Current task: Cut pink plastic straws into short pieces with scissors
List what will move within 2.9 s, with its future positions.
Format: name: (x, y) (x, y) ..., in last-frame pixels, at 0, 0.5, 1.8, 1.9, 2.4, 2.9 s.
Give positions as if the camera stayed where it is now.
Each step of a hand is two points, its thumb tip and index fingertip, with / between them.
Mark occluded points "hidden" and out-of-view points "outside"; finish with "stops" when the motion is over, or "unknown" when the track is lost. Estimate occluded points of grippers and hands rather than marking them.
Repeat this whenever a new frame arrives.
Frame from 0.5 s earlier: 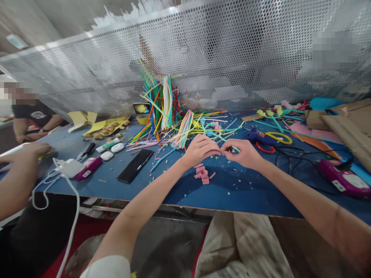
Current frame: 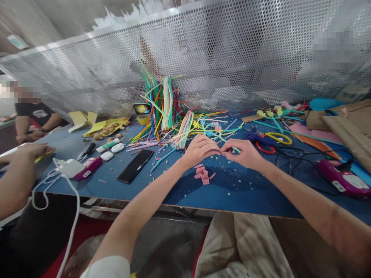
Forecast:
short pink straw piece: (221, 151) (222, 151) (223, 151) (223, 151) (224, 151) (231, 135)
left hand: (218, 154)/(219, 150) (219, 155)/(219, 150) (214, 145)/(215, 144) (214, 145)/(215, 145) (209, 142)/(210, 143) (212, 144)/(213, 145)
right hand: (225, 154)/(223, 154) (226, 154)/(223, 155) (225, 153)/(216, 147) (224, 154)/(216, 148) (228, 153)/(229, 152) (234, 138)/(234, 139)

